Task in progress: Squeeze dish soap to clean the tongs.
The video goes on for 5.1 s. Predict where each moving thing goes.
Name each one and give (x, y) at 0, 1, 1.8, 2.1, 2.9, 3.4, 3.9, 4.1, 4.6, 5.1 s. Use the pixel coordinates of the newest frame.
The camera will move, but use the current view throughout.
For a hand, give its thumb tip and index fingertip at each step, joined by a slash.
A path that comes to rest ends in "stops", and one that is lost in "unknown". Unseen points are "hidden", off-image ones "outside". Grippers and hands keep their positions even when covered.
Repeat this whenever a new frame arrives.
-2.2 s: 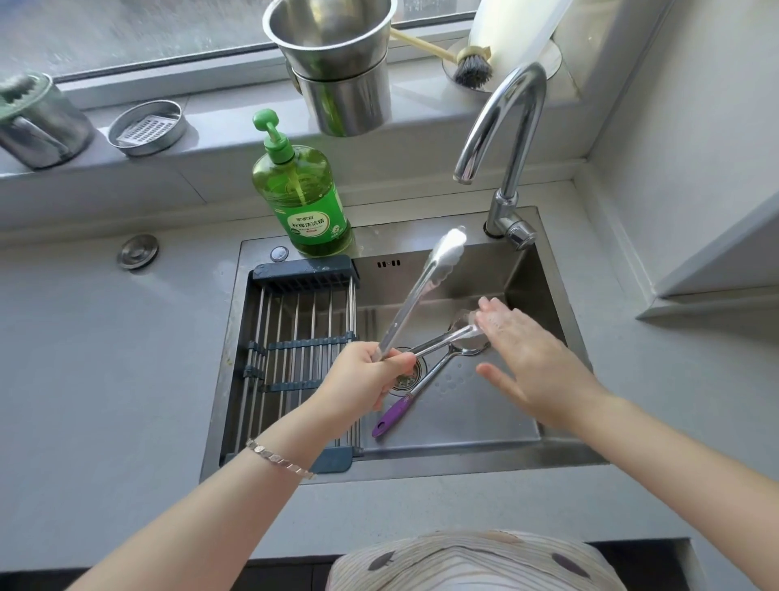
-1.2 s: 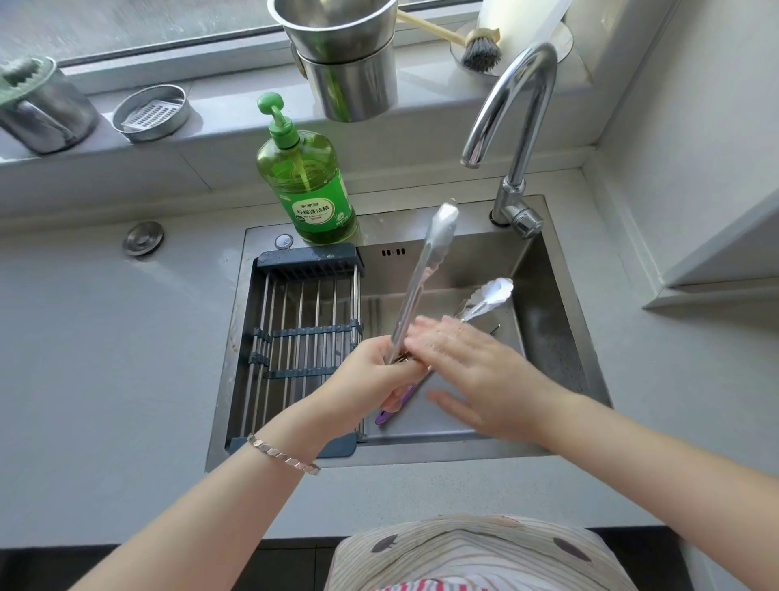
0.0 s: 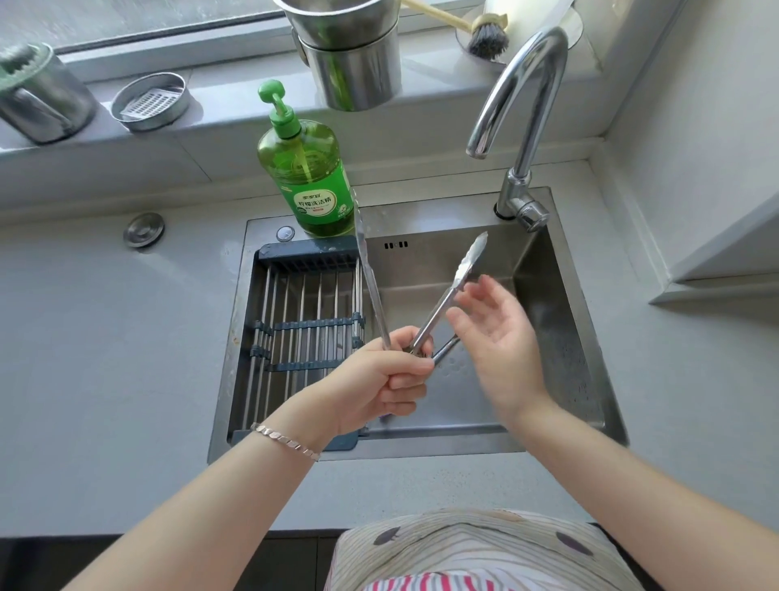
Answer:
steel tongs: (426, 327) (432, 320) (314, 210) (306, 209) (307, 205) (384, 251) (423, 307) (470, 275) (458, 315) (438, 320)
left hand: (434, 369)/(429, 356) (432, 343)/(437, 340) (318, 222)/(317, 239) (310, 219)/(310, 235) (326, 231)/(313, 230) (409, 296)/(397, 282) (440, 338)/(428, 336) (441, 338)/(431, 342) (430, 346)/(426, 359) (439, 363)/(437, 355)
right hand: (447, 309)/(466, 277) (438, 299)/(429, 305) (269, 93)/(283, 133) (264, 101)/(264, 110) (274, 94)/(260, 118) (360, 246)/(361, 205) (409, 335)/(409, 255) (405, 374)/(411, 286) (463, 320)/(455, 246) (428, 359)/(434, 288)

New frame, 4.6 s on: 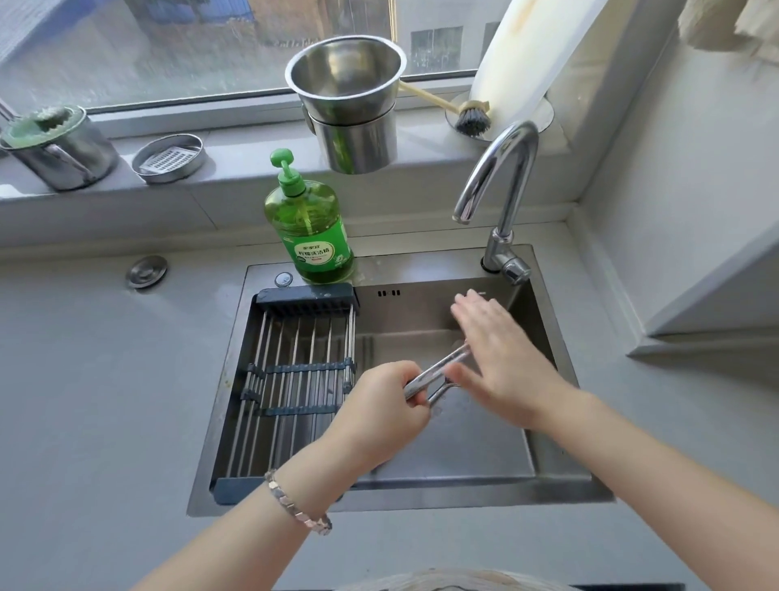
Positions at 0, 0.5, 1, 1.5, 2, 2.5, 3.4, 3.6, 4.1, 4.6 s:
steel tongs: (444, 364) (425, 368) (426, 331) (413, 367) (408, 370) (412, 436) (460, 433) (469, 414) (453, 366) (460, 420)
left hand: (419, 394)/(414, 406) (426, 410)/(424, 403) (428, 423)/(437, 385) (389, 435)/(457, 384) (413, 439)/(463, 388) (438, 394)/(452, 399) (442, 391)/(445, 408) (435, 370)/(451, 394) (456, 405)/(437, 418) (457, 457)/(444, 438)
right hand: (448, 370)/(442, 299) (416, 406)/(423, 337) (400, 455)/(385, 376) (424, 401)/(415, 337) (413, 415)/(407, 343) (413, 369)/(410, 359) (413, 358)/(420, 378) (428, 348)/(419, 362) (437, 405)/(428, 390) (471, 403)/(469, 371)

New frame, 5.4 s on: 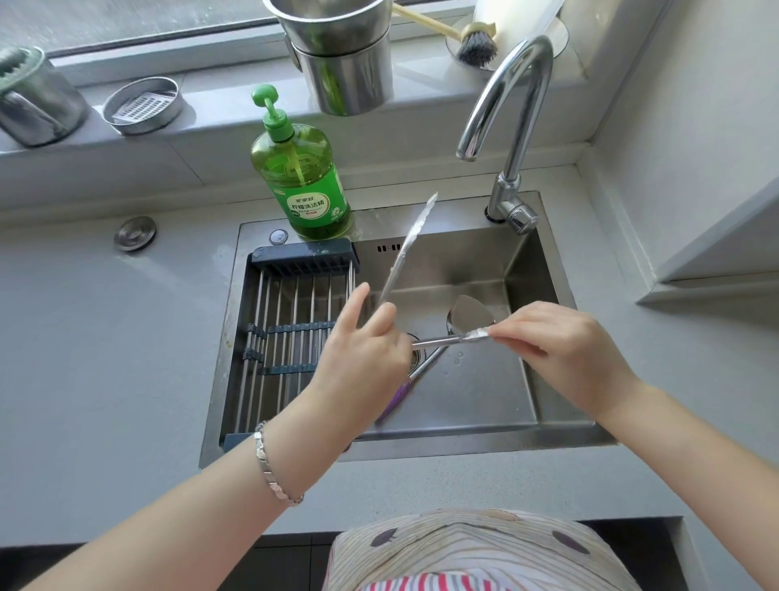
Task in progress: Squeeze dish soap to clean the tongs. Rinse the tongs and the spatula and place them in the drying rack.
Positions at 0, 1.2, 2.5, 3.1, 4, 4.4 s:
steel tongs: (428, 342) (421, 304) (377, 296) (407, 341) (428, 247) (436, 235)
chrome faucet handle: (521, 218) (521, 218) (521, 218) (521, 218) (524, 205) (524, 202)
left hand: (373, 341)/(377, 360) (426, 342)/(429, 369) (414, 387)/(417, 356) (403, 370)/(427, 341) (433, 269)/(437, 271) (439, 258)/(441, 264)
right hand: (496, 333)/(490, 330) (470, 346)/(468, 315) (443, 373)/(402, 340) (458, 349)/(416, 309) (518, 204)/(520, 233) (512, 209)/(513, 232)

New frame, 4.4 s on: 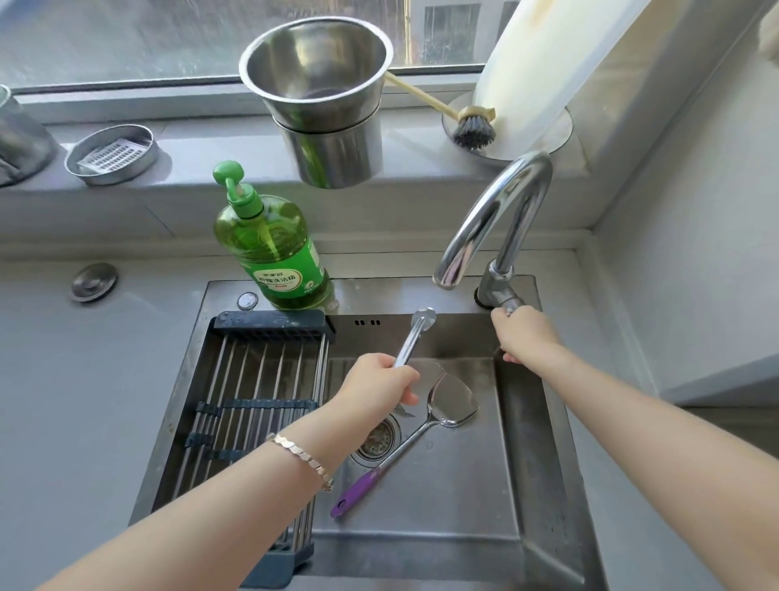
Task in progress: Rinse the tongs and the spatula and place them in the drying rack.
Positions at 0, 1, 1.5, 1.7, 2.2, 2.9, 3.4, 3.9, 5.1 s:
steel tongs: (409, 345) (405, 353) (393, 385) (382, 364) (399, 337) (407, 334) (385, 345) (429, 323) (399, 370)
left hand: (411, 372)/(412, 381) (400, 383)/(403, 390) (393, 411)/(382, 451) (384, 381)/(385, 426) (416, 327)/(410, 376) (398, 336)/(399, 385) (382, 366)/(394, 358) (429, 322)/(436, 339) (378, 399)/(394, 398)
right hand: (502, 308)/(501, 336) (486, 314)/(476, 345) (423, 299)/(391, 317) (381, 316)/(378, 311) (413, 311)/(383, 316) (403, 308)/(400, 300) (420, 344)/(411, 332) (432, 379)/(423, 378) (395, 320)/(386, 325)

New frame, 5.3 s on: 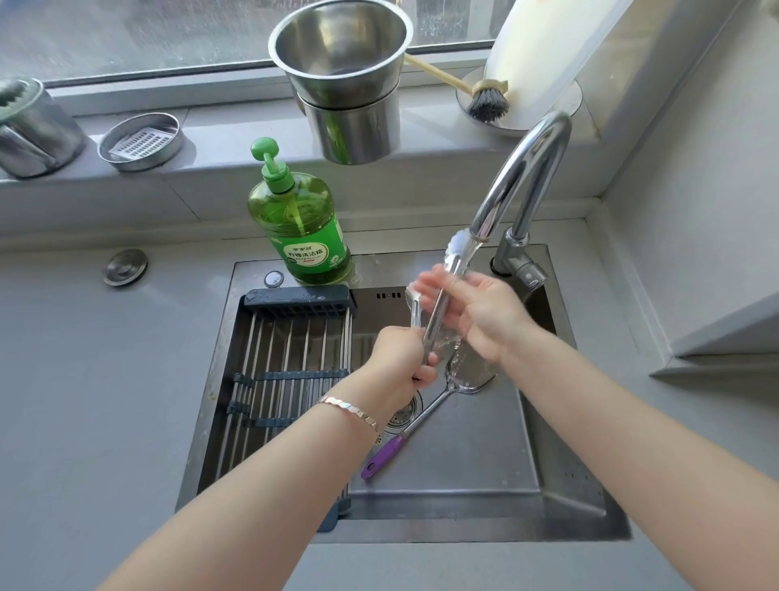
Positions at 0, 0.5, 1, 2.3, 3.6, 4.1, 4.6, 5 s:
steel tongs: (437, 314) (457, 284) (441, 306) (462, 300) (435, 349) (387, 371) (377, 365) (393, 341)
steel spatula with purple handle: (426, 413) (426, 413) (426, 413) (426, 413) (426, 413) (426, 413) (444, 395) (474, 354)
left hand: (411, 348)/(431, 336) (451, 274)/(466, 285) (421, 294)/(417, 299) (479, 331)/(490, 321) (453, 314)/(462, 321) (394, 372)/(400, 360) (382, 363)/(400, 352) (469, 331)/(462, 304)
right hand: (431, 272)/(426, 273) (465, 245)/(459, 245) (449, 285)/(455, 270) (505, 302)/(510, 297) (481, 409)/(478, 413) (424, 412)/(428, 431) (441, 394)/(437, 400) (456, 350)/(462, 343)

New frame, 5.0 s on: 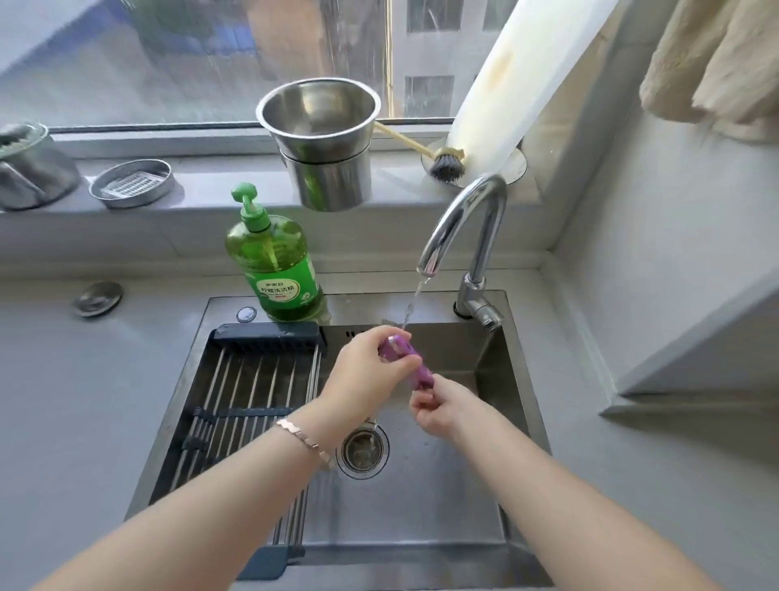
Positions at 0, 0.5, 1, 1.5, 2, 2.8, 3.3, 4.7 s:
steel tongs: (352, 372) (375, 334) (402, 288) (345, 351) (316, 344) (325, 345) (320, 357) (295, 381)
steel spatula with purple handle: (426, 383) (404, 341) (412, 369) (410, 353) (387, 344) (386, 334) (379, 338) (371, 354)
left hand: (419, 358)/(414, 334) (422, 291)/(397, 305) (398, 260)/(377, 299) (362, 243)/(362, 282) (312, 248)/(313, 284) (294, 253)/(309, 284) (282, 270)/(297, 297) (246, 305)/(260, 328)
right hand: (414, 383)/(418, 375) (382, 325)/(377, 303) (397, 284)/(379, 336) (382, 287)/(378, 342) (340, 328)/(358, 351) (364, 320)/(376, 353) (377, 341)/(374, 352) (404, 359)/(409, 374)

